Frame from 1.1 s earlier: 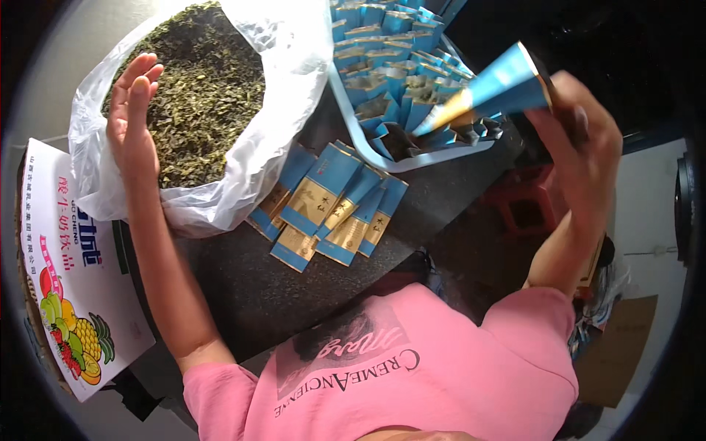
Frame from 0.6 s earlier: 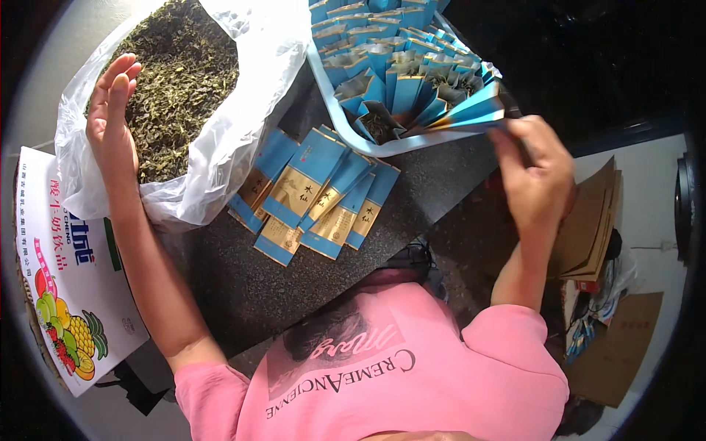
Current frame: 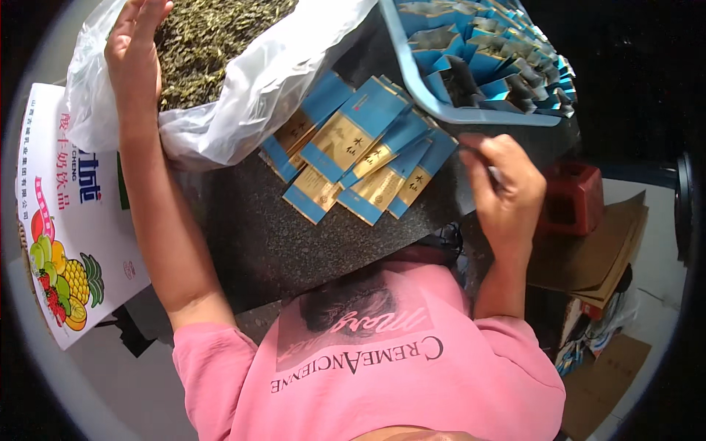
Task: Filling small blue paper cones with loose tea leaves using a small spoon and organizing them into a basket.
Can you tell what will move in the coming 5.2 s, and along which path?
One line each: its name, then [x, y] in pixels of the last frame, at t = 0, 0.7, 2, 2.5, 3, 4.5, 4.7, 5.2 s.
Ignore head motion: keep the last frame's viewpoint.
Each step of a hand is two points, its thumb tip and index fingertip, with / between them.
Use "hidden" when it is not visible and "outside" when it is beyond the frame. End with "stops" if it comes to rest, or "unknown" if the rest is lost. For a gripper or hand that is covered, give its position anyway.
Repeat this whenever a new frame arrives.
blue and gold paper pouch: [353, 129] [339, 132] hidden outside outside outside outside outside
small white plastic spoon: [494, 174] [400, 140] outside outside hidden hidden outside outside
left hand: outside outside outside outside [218, 1]/outside outside outside outside
right hand: [469, 156]/[471, 140] [398, 130]/[379, 114] outside outside unknown

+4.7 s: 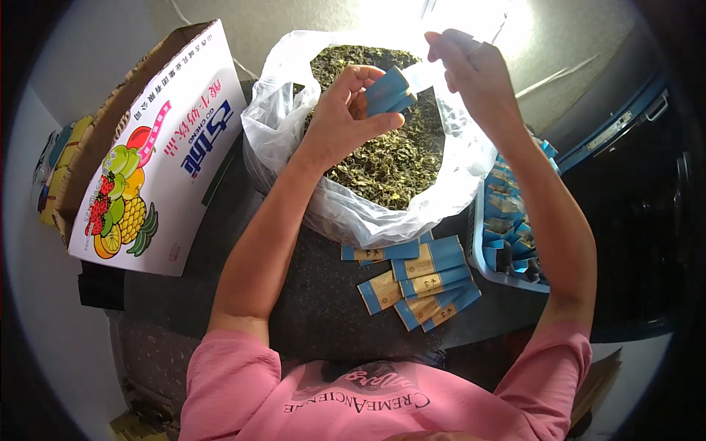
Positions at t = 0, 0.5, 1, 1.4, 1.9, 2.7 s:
small white plastic spoon: [428, 69] [413, 84] [431, 69] [435, 70] [440, 71] [422, 75]
left hand: [401, 120]/[384, 80] [395, 114]/[377, 77] [390, 111]/[378, 84] [391, 114]/[381, 83] [393, 112]/[380, 82] [390, 106]/[377, 79]
right hand: [430, 40]/[434, 54] [423, 57]/[412, 81] [466, 48]/[453, 69] [387, 93]/[384, 97] [451, 58]/[440, 68] [435, 71]/[425, 65]

